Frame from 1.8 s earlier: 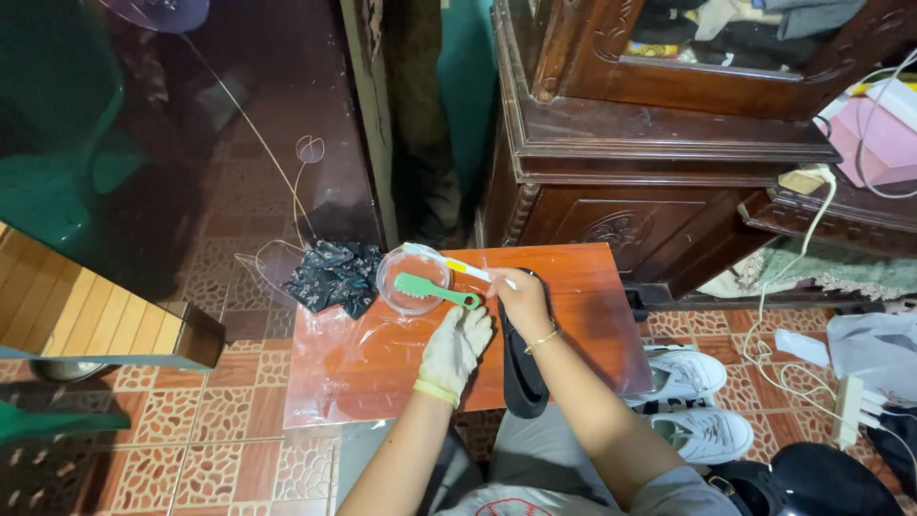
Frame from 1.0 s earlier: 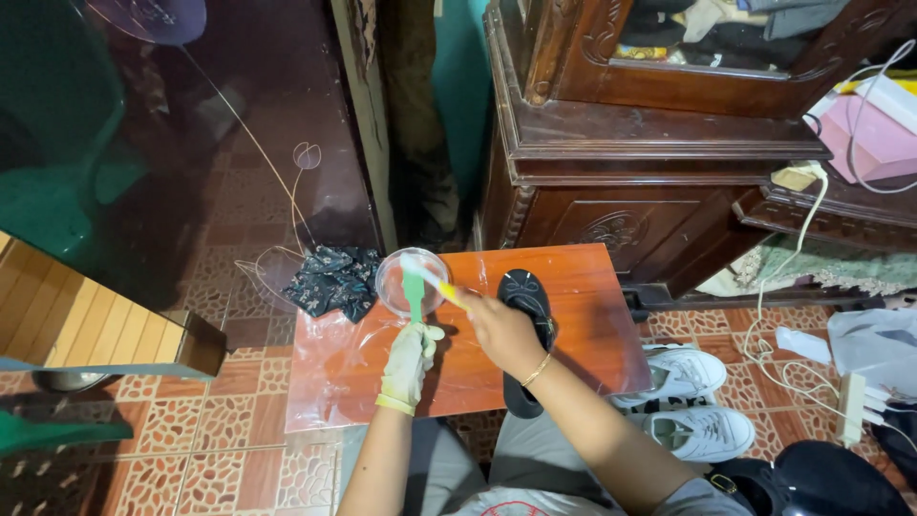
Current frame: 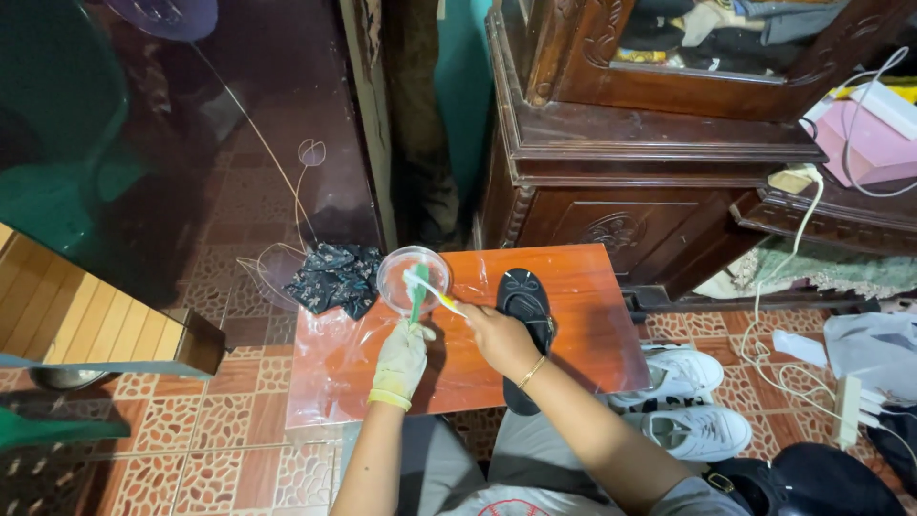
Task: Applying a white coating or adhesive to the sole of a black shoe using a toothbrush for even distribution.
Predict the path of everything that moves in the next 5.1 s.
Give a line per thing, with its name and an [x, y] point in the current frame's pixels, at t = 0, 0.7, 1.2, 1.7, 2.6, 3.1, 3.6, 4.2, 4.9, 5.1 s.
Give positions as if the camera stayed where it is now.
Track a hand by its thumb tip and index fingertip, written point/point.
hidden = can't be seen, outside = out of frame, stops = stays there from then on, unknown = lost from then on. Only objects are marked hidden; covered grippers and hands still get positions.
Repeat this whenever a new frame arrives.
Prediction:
white and yellow toothbrush: [449, 302] [452, 291] [442, 307] [451, 292] [449, 305] [442, 308] [445, 296] [458, 286] [456, 299] [455, 304]
green scrub brush: [418, 298] [419, 302] [415, 296] [412, 298] [410, 304] [403, 302] [403, 305] [400, 286] [397, 283] [405, 290]
left hand: [417, 327]/[431, 333] [411, 332]/[422, 340] [412, 327]/[421, 336] [416, 333]/[409, 343] [416, 332]/[415, 338] [406, 328]/[407, 334] [405, 327]/[409, 334] [397, 330]/[393, 296] [384, 324]/[389, 290] [392, 324]/[395, 296]
right hand: [472, 323]/[456, 307] [470, 314]/[456, 298] [466, 329]/[456, 321] [474, 310]/[460, 299] [472, 320]/[461, 312] [464, 323]/[455, 317] [462, 314]/[456, 308] [482, 296]/[469, 287] [480, 312]/[469, 303] [480, 315]/[467, 306]

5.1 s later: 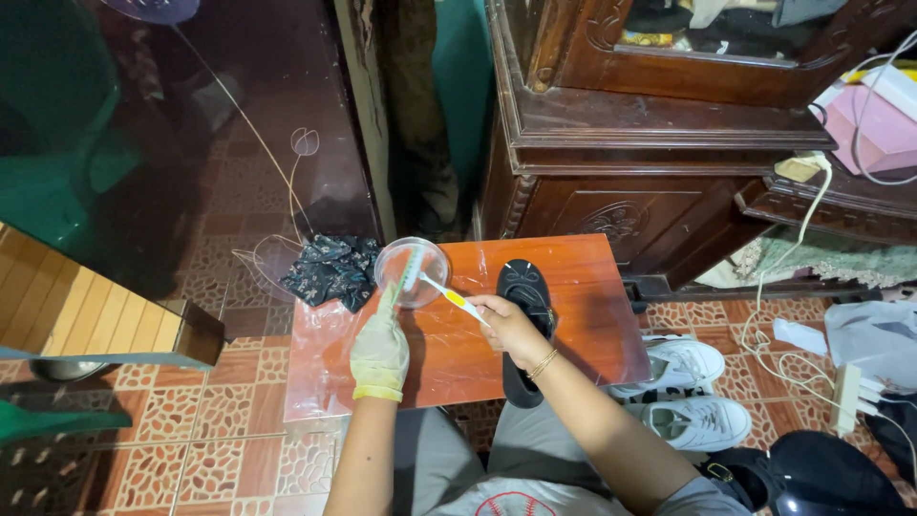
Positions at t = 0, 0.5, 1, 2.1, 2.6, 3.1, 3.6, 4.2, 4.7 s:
white and yellow toothbrush: [454, 298] [460, 286] [432, 307] [452, 299] [544, 309] [582, 316] [538, 334] [526, 362] [520, 375]
black strap shoe: [524, 333] [524, 333] [524, 333] [524, 333] [524, 333] [530, 333] [476, 304] [480, 306] [489, 310]
left hand: [390, 319]/[393, 291] [402, 314]/[399, 289] [402, 305]/[395, 288] [404, 310]/[383, 289] [380, 334]/[363, 317] [553, 419]/[538, 348] [461, 346]/[462, 326] [457, 347]/[464, 324] [459, 345]/[463, 331]
right hand: [480, 309]/[467, 300] [481, 303]/[469, 285] [457, 328]/[441, 312] [482, 320]/[467, 307] [565, 337]/[551, 317] [594, 343]/[589, 331] [563, 374]/[553, 354] [552, 383]/[537, 363] [548, 395]/[532, 379]

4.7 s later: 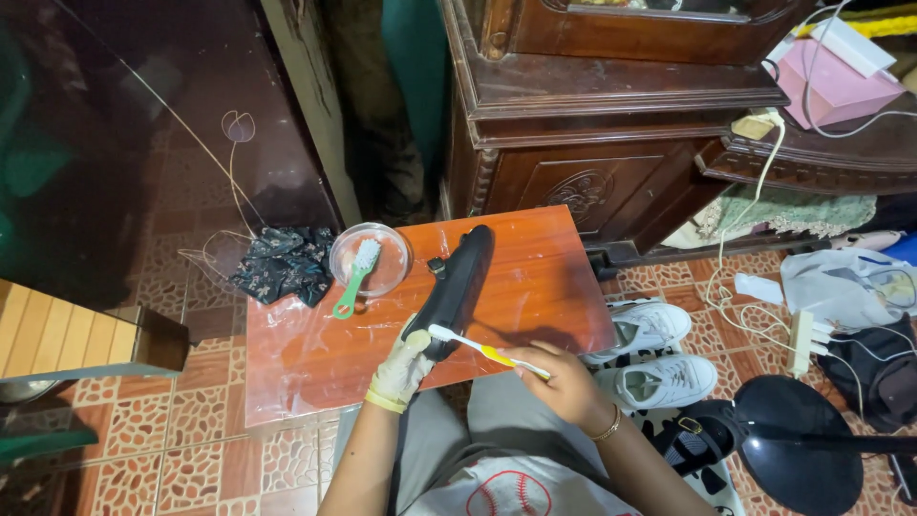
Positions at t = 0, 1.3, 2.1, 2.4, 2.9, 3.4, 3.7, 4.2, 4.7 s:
white and yellow toothbrush: [490, 353] [479, 349] [490, 328] [487, 334] [491, 325] [494, 319] [478, 340] stops
left hand: [427, 328]/[431, 313] [415, 314]/[442, 320] [413, 313]/[425, 328] [410, 316]/[423, 328] [411, 314]/[426, 325] [412, 312]/[429, 299] [407, 302]/[429, 292] [399, 308]/[422, 297] [418, 325]/[422, 292]
right hand: [519, 370]/[502, 356] [506, 366]/[492, 358] [512, 346]/[499, 336] [510, 352]/[497, 342] [513, 344]/[502, 334] [517, 338]/[504, 327] [505, 356]/[492, 346] stops

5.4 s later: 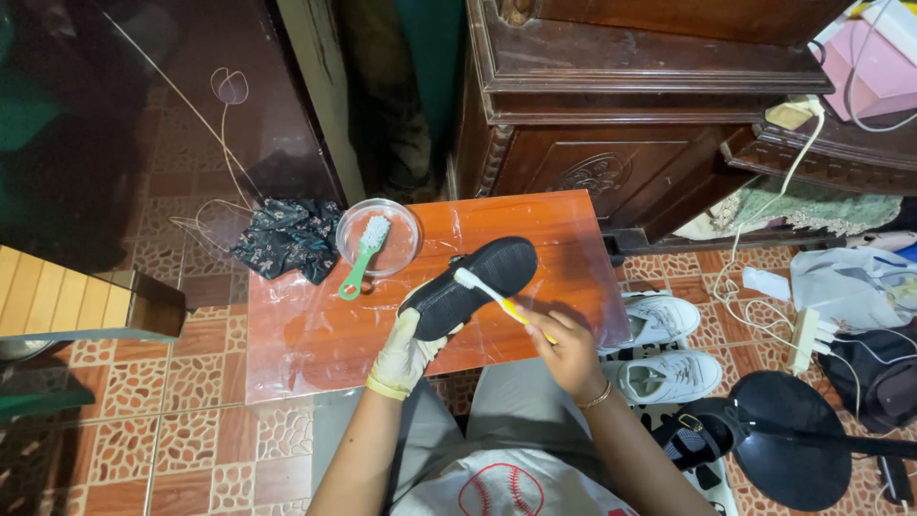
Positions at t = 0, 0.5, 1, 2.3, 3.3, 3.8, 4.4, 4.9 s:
white and yellow toothbrush: [507, 305] [515, 300] [535, 276] [556, 279] [547, 313] [550, 307] [545, 306] [521, 330]
left hand: [414, 304]/[425, 279] [411, 302]/[421, 283] [409, 301]/[422, 284] [400, 297]/[433, 285] [386, 290]/[429, 282] stops
right hand: [528, 326]/[515, 310] [532, 319]/[519, 302] [550, 300]/[542, 280] [562, 300]/[557, 283] [559, 336]/[554, 318] [560, 326]/[554, 308] [552, 327]/[549, 307] [537, 354]/[530, 335]

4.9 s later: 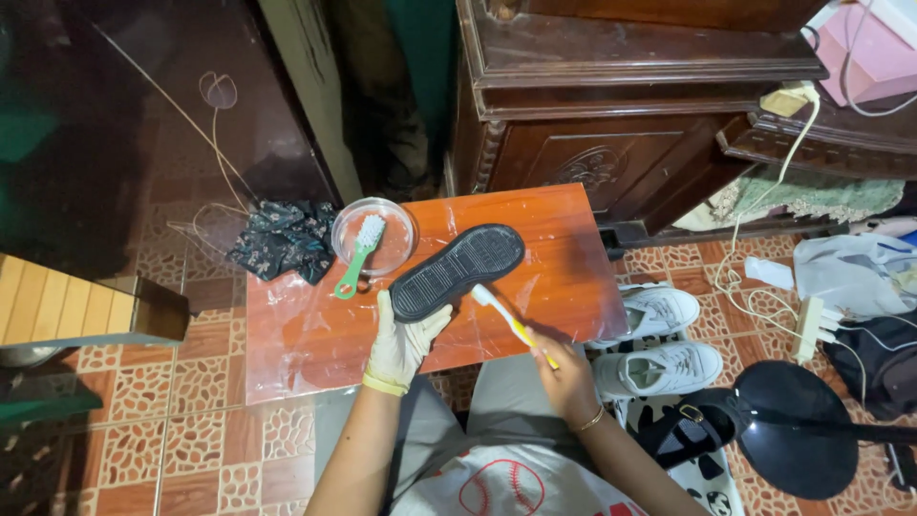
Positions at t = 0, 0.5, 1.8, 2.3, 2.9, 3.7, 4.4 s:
white and yellow toothbrush: [516, 325] [546, 299] [543, 294] [500, 309] [507, 307] [438, 245] [437, 235]
right hand: [532, 349]/[525, 330] [557, 319]/[552, 301] [552, 317]/[546, 300] [519, 338]/[511, 323] [528, 334]/[517, 321] [465, 260]/[453, 246] [459, 237]/[454, 232]

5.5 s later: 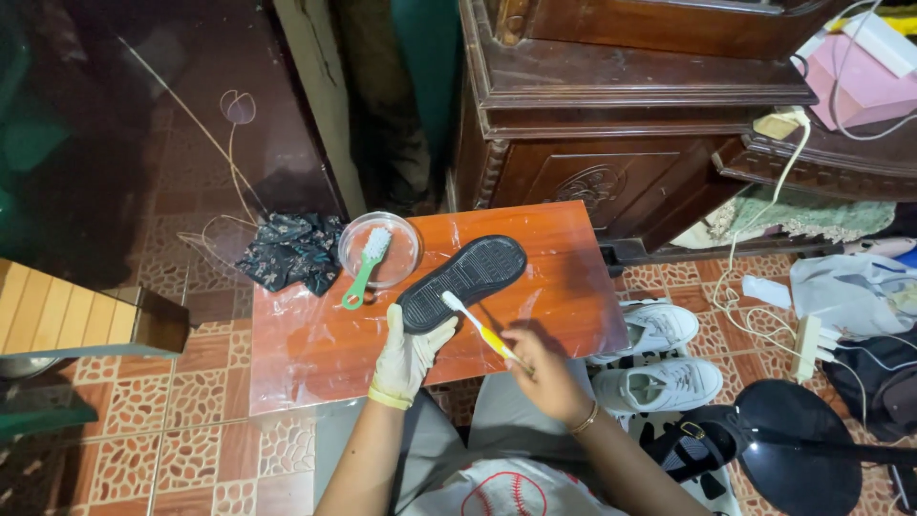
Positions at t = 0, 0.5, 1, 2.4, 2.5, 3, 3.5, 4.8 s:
white and yellow toothbrush: [487, 334] [477, 342] [485, 334] [538, 301] [541, 294] [520, 262] [479, 293] [448, 332]
right hand: [508, 363]/[505, 337] [490, 357]/[475, 322] [493, 355]/[480, 322] [541, 323]/[538, 289] [542, 312]/[540, 281] [526, 279]/[520, 251] [491, 315]/[478, 285] [460, 356]/[446, 325]

